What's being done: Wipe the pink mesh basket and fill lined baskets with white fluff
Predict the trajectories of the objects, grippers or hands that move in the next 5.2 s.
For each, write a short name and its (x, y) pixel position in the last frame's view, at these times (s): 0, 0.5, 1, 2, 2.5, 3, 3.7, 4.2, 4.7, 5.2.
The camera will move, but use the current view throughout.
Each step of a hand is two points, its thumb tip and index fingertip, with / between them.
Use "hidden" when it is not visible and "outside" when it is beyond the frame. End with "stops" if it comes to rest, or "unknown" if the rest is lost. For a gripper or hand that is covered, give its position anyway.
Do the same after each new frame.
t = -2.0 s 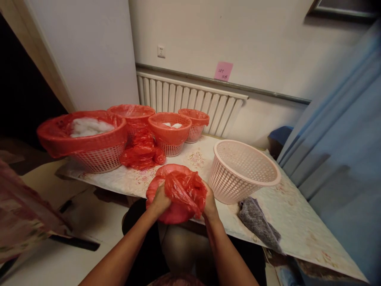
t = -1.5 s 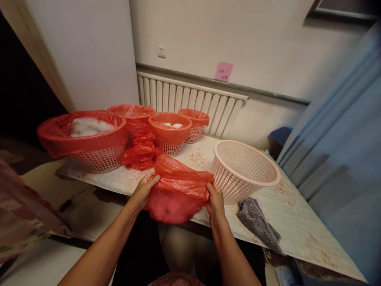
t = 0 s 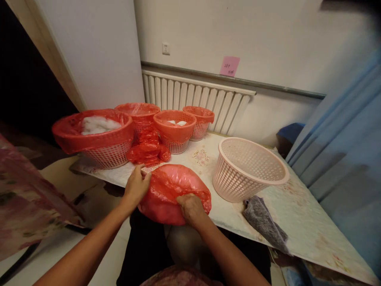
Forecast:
filled red plastic bag: (175, 194) (175, 193) (177, 187) (172, 184) (176, 184) (177, 184) (174, 173) (167, 163) stops
left hand: (151, 172)/(149, 165) (172, 189)/(174, 191) (178, 183)/(180, 181) (179, 191)/(182, 187) (162, 176)/(161, 171) (185, 204)/(181, 183) (180, 186)/(176, 175) (174, 172)/(170, 166) (172, 170)/(167, 162) (169, 171)/(166, 163)
right hand: (181, 204)/(177, 207) (184, 189)/(183, 188) (185, 186)/(183, 188) (180, 184)/(175, 182) (182, 186)/(177, 181) unknown

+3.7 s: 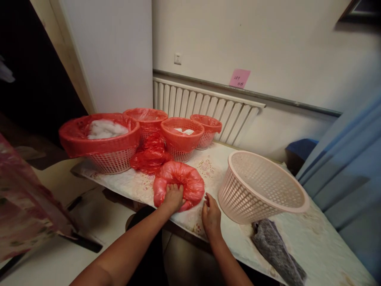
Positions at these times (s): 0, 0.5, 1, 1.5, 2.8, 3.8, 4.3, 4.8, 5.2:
filled red plastic bag: (179, 185) (172, 173) (170, 171) stops
pink mesh basket: (260, 188) (260, 188) (260, 188) (260, 188) (260, 188) (260, 188) (260, 188) (243, 187) (233, 186)
gray cloth: (276, 251) (276, 251) (276, 251) (276, 251) (276, 251) (276, 251) (275, 247) (293, 248) (299, 210)
left hand: (184, 199)/(180, 187) (178, 182)/(174, 175) (176, 180)/(171, 171) (173, 182)/(171, 172) (176, 178)/(172, 166) (182, 174)/(180, 162) (259, 198)/(265, 186) (243, 188)/(242, 193) (232, 199)/(231, 204)
right hand: (206, 204)/(205, 193) (212, 219)/(208, 212) (211, 219)/(207, 214) (211, 219)/(207, 216) (212, 220)/(207, 217) (219, 229)/(214, 219) (268, 249)/(266, 233) (322, 254)/(318, 249) (295, 235)/(302, 219)

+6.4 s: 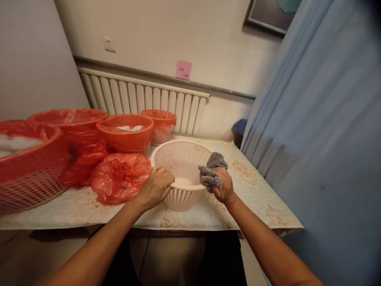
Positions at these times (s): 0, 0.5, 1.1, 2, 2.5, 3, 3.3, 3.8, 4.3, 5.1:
gray cloth: (213, 171) (197, 182) (212, 170) (212, 172) (199, 178) (206, 176) (209, 172) (195, 181) (209, 175) (213, 166)
left hand: (171, 182)/(169, 188) (178, 190)/(176, 191) (173, 181)/(168, 186) (176, 179)/(174, 187) (177, 181)/(176, 188) (179, 180)/(177, 187) (173, 178)/(172, 185) (177, 183)/(177, 190) (179, 181)/(178, 188) (180, 179)/(179, 187)
right hand: (211, 184)/(206, 177) (176, 190)/(182, 184) (211, 178)/(207, 176) (213, 179)/(208, 175) (190, 183)/(194, 187) (204, 184)/(203, 182) (212, 176)/(209, 171) (183, 186)/(188, 189) (210, 178)/(206, 173) (213, 159)/(210, 161)

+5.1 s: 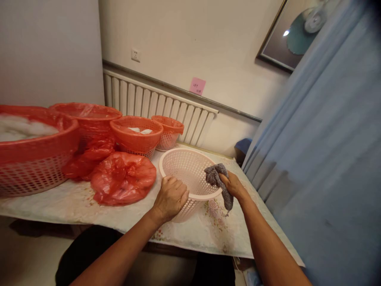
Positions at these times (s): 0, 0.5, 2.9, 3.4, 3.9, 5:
pink mesh basket: (189, 181) (189, 181) (185, 184) (189, 183) (194, 179) (201, 195)
gray cloth: (219, 180) (218, 176) hidden (209, 162) (247, 170) (211, 178)
left hand: (187, 189)/(184, 197) (187, 190)/(184, 196) (165, 174)/(160, 157) (166, 173)/(165, 158) (207, 201)/(207, 194) (186, 200)/(186, 202)

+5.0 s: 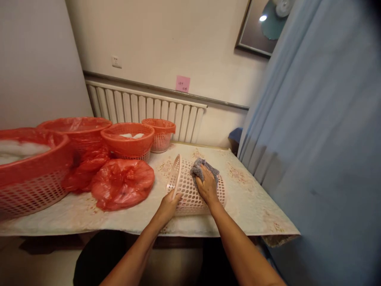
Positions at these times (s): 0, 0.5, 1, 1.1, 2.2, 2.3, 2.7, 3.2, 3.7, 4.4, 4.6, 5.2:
gray cloth: (204, 170) (190, 177) (199, 173) (206, 175) (189, 178) (189, 175) (191, 173) (195, 177) (224, 191) (191, 186) (191, 177) (194, 179)
left hand: (181, 193)/(183, 195) (180, 196)/(183, 195) (179, 196)/(181, 195) (179, 198)/(181, 197) (177, 208)/(180, 205) (177, 209)/(180, 205) (182, 216)/(183, 214) (187, 206)/(188, 196) (185, 209)/(188, 204) (182, 209)/(187, 201) (183, 213)/(186, 205) (190, 207)/(192, 194)
right hand: (198, 176)/(198, 166) (180, 194)/(178, 176) (195, 188)/(189, 174) (203, 188)/(198, 174) (184, 200)/(180, 180) (185, 193)/(181, 175) (188, 188)/(184, 173) (196, 195)/(191, 180) (225, 194)/(227, 185) (186, 211)/(184, 189) (188, 195)/(185, 176) (193, 195)/(189, 179)

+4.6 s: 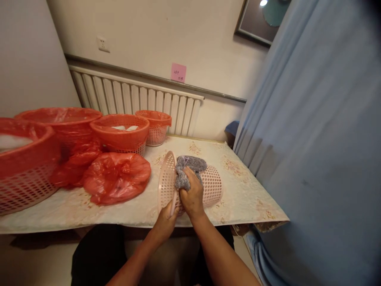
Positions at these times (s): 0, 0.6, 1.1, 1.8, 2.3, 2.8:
gray cloth: (189, 170) (191, 172) (221, 182) (190, 180) (188, 168) (190, 173)
left hand: (181, 206)/(184, 198) (188, 200)/(189, 187) (185, 206)/(189, 194) (182, 208)/(187, 205) (181, 213)/(187, 204) (186, 203)/(188, 190)
right hand: (186, 188)/(182, 169) (191, 188)/(186, 172) (222, 183)/(223, 174) (184, 207)/(183, 185) (185, 181)/(183, 167) (190, 192)/(186, 175)

